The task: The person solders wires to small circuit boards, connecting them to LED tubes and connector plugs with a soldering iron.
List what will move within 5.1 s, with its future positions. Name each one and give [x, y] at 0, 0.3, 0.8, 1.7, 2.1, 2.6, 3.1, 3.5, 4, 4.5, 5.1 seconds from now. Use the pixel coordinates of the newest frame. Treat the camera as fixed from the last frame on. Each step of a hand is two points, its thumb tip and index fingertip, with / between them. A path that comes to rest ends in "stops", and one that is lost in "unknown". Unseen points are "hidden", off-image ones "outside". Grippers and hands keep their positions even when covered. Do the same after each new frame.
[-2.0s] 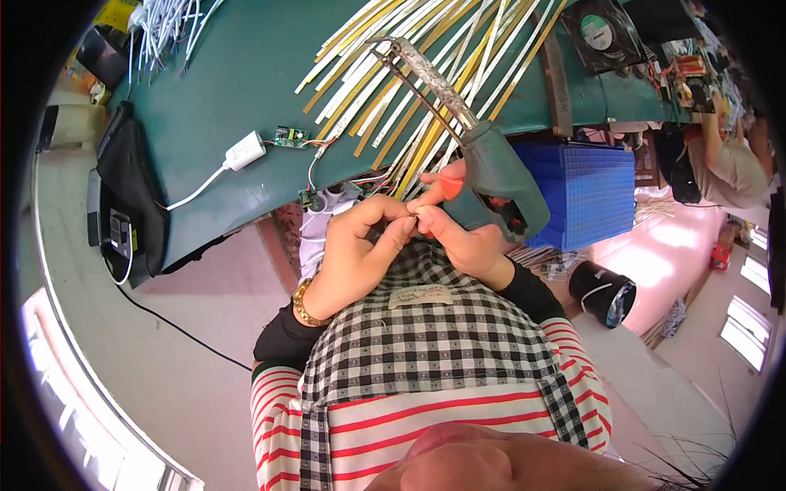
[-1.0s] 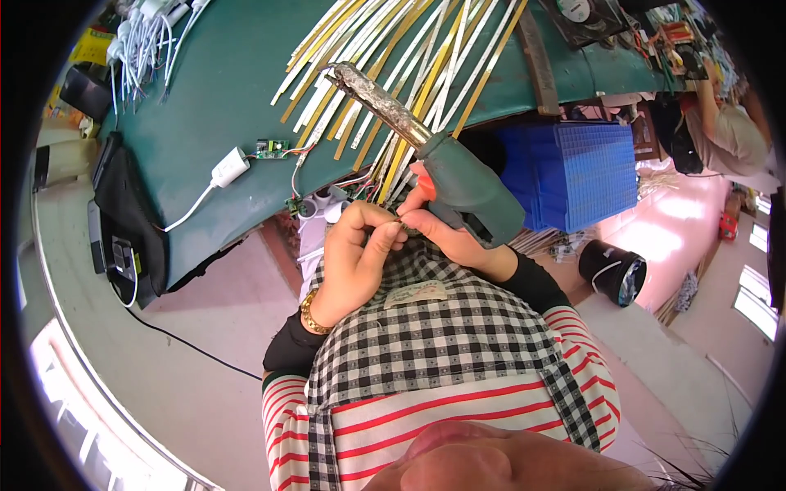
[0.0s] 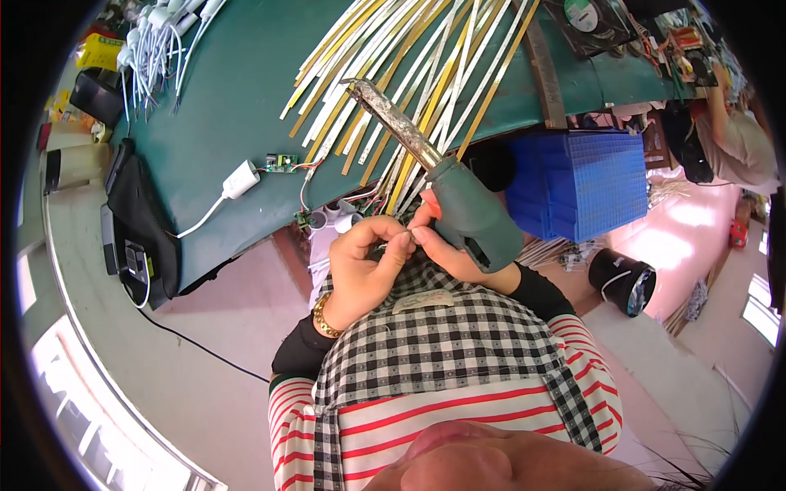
green soldering gun with orange trigger: [454, 184] [454, 171] [518, 165] [472, 230] [476, 230] [482, 226] [477, 226] [478, 225] [491, 220] [500, 197] [468, 78]
left hand: [405, 237]/[402, 239] [404, 238]/[402, 234] [354, 182]/[355, 181] [351, 182]/[350, 181] [351, 182]/[350, 181] [348, 180]/[350, 180] [348, 178]/[350, 181] [351, 178]/[350, 178] [350, 171]/[349, 172] [349, 172]/[347, 173] [342, 175]/[340, 181]
right hand: [419, 234]/[415, 192] [421, 228]/[417, 185] [472, 218]/[479, 179] [460, 264]/[455, 238] [462, 263]/[457, 239] [473, 258]/[461, 231] [466, 261]/[460, 240] [464, 262]/[456, 233] [475, 246]/[469, 238] [475, 245]/[468, 203] [440, 128]/[424, 92]

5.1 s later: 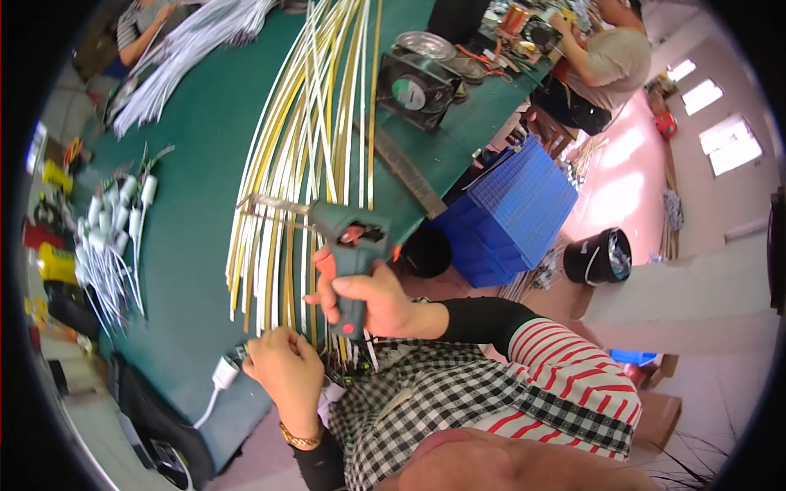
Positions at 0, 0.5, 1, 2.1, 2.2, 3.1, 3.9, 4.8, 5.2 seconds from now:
green soldering gun with orange trigger: [340, 230] [286, 258] [284, 255] [277, 247] [276, 248] [280, 250] [283, 254] [277, 248] [277, 247]
white connector plug with circuit board and wires: hidden hidden hidden [312, 377] [313, 377] hidden hidden [298, 361] [297, 357]
left hand: [296, 342]/[296, 348] [293, 341]/[290, 338] [296, 336]/[293, 341] [303, 367]/[290, 360] [302, 369]/[294, 362] [309, 369]/[301, 355] [303, 369]/[301, 361] [306, 347]/[304, 345] [304, 345]/[303, 345]
right hand: [339, 284]/[315, 258] [294, 306]/[279, 298] [295, 295]/[279, 291] [295, 277]/[279, 276] [292, 277]/[278, 278] [295, 280]/[279, 280] [294, 287]/[281, 289] [291, 283]/[273, 280] [290, 280]/[271, 280]

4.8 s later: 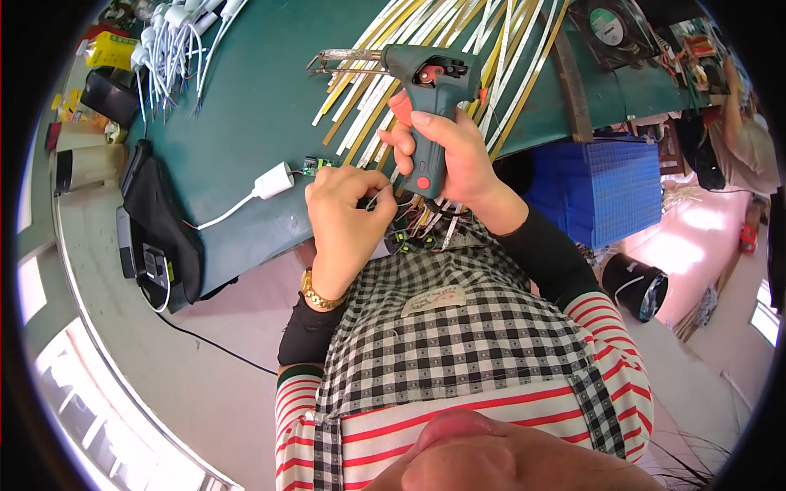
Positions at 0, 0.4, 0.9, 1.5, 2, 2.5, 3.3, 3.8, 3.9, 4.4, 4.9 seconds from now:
green soldering gun with orange trigger: [420, 71] [421, 70] [474, 102] [507, 232] [519, 227] [545, 172] [589, 164] [588, 159] [587, 163] [586, 169] [579, 171]
long white LED strip: hidden hidden hidden [437, 84] [437, 84] [437, 84] [437, 84] [461, 97] [461, 95] hidden hidden
long white LED strip: hidden hidden hidden hidden hidden hidden hidden hidden [413, 71] [453, 47] [453, 47]
left hand: [383, 193]/[383, 189] [381, 189]/[381, 188] [384, 187]/[384, 187] [384, 185]/[383, 187] [382, 183]/[382, 184] [381, 183]/[381, 183] [382, 184]/[382, 179] [421, 216]/[409, 203] [384, 182]/[374, 172] [374, 168]/[364, 177] [235, 18]/[234, 12]
right hand: [419, 114]/[391, 103] [420, 110]/[390, 101] [460, 165]/[434, 122] [492, 272]/[488, 262] [493, 268]/[488, 238] [514, 217]/[510, 182] [554, 203]/[551, 165] [554, 198]/[552, 162] [553, 200]/[552, 164] [550, 202]/[552, 168] [546, 206]/[546, 172]

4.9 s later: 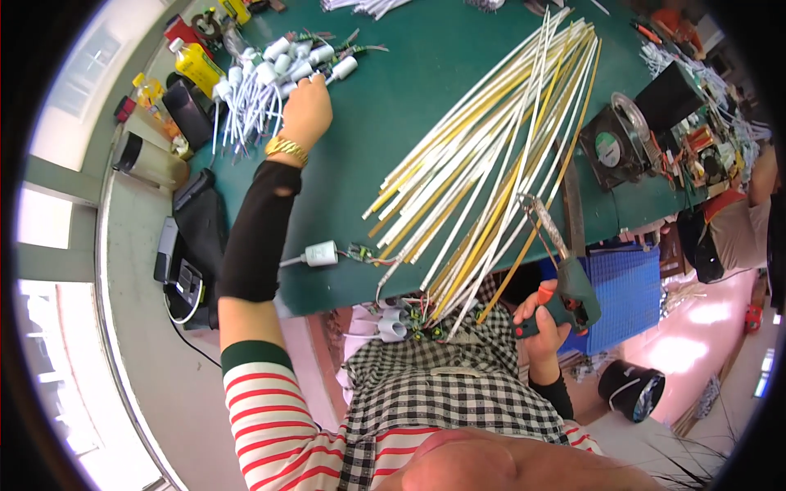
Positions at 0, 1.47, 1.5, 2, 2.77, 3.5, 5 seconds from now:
green soldering gun with orange trigger: [572, 280] [575, 280] [575, 280] [574, 283] [560, 300] [513, 350] [548, 297]
white connector plug with circuit board and wires: [344, 68] hidden hidden [328, 181] [401, 302] [404, 301] hidden
left hand: [318, 94]/[317, 87] [350, 141]/[350, 136] [348, 139]/[349, 135] [340, 164]/[342, 159] [406, 296]/[409, 293] [412, 297]/[413, 294] [417, 293]/[416, 293]
right hand: [541, 309]/[545, 281] [544, 306]/[547, 282] [544, 307]/[547, 282] [543, 310]/[545, 285] [521, 330]/[526, 298] [503, 378]/[496, 362] [543, 346]/[537, 314]

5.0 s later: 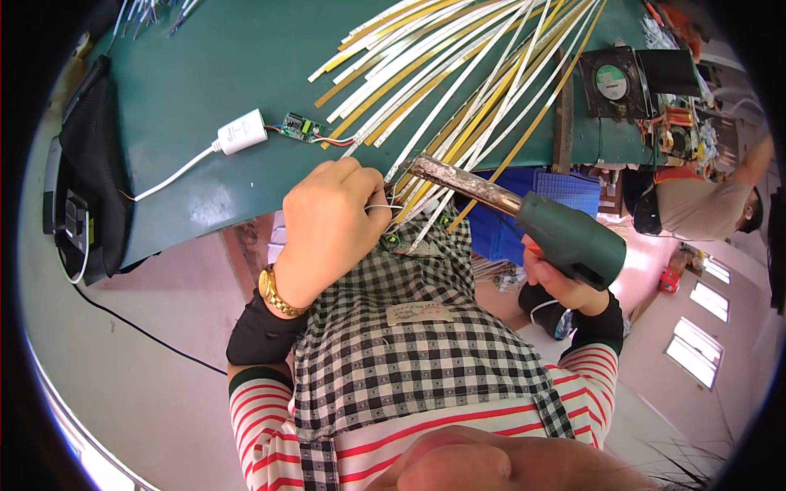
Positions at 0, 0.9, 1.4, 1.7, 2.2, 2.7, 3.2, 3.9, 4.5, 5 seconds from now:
green soldering gun with orange trigger: [540, 217] [514, 216] [516, 220] [526, 228] [531, 228] [544, 170] [515, 103] [487, 102] [506, 118] [463, 109]
right hand: [531, 274]/[524, 234] [511, 269]/[502, 249] [515, 262]/[513, 256] [511, 268]/[510, 256] [504, 272]/[496, 237] [507, 214]/[500, 171] [490, 145]/[469, 110] [456, 162]/[447, 126] [472, 177]/[458, 134] [459, 169]/[422, 134]

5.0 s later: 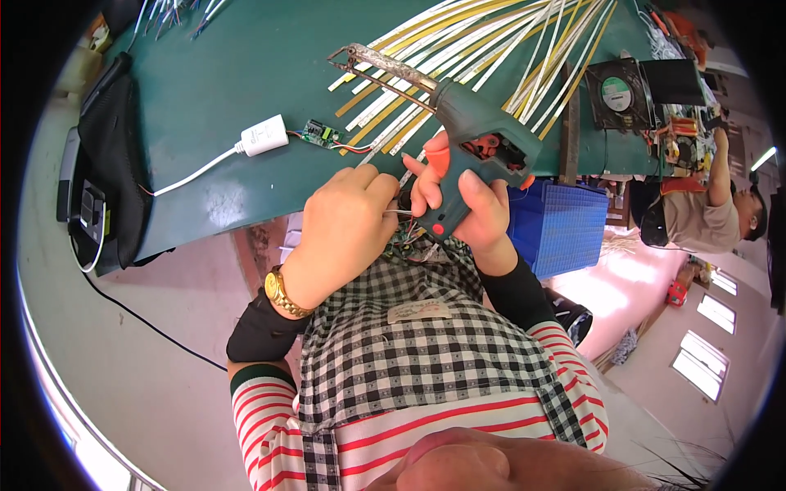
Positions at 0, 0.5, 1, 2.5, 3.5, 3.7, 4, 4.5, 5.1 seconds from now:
green soldering gun with orange trigger: [467, 120] [463, 113] [489, 145] [534, 227] [494, 122] [491, 120] [486, 115] [479, 110] [478, 111]
left hand: [383, 202]/[387, 195] [381, 202]/[384, 198] [381, 193]/[380, 194] [373, 192]/[369, 193] [376, 193]/[370, 195] [374, 194]/[368, 196] [374, 193]/[368, 195] [367, 214]/[375, 206] [371, 208]/[374, 203]
right hand: [462, 177]/[428, 143] [480, 159]/[425, 139] [470, 200]/[438, 154] [498, 267]/[484, 227] [469, 173]/[446, 139] [468, 171]/[446, 137] [467, 165]/[442, 135] [462, 160]/[442, 133] [464, 155]/[437, 130]

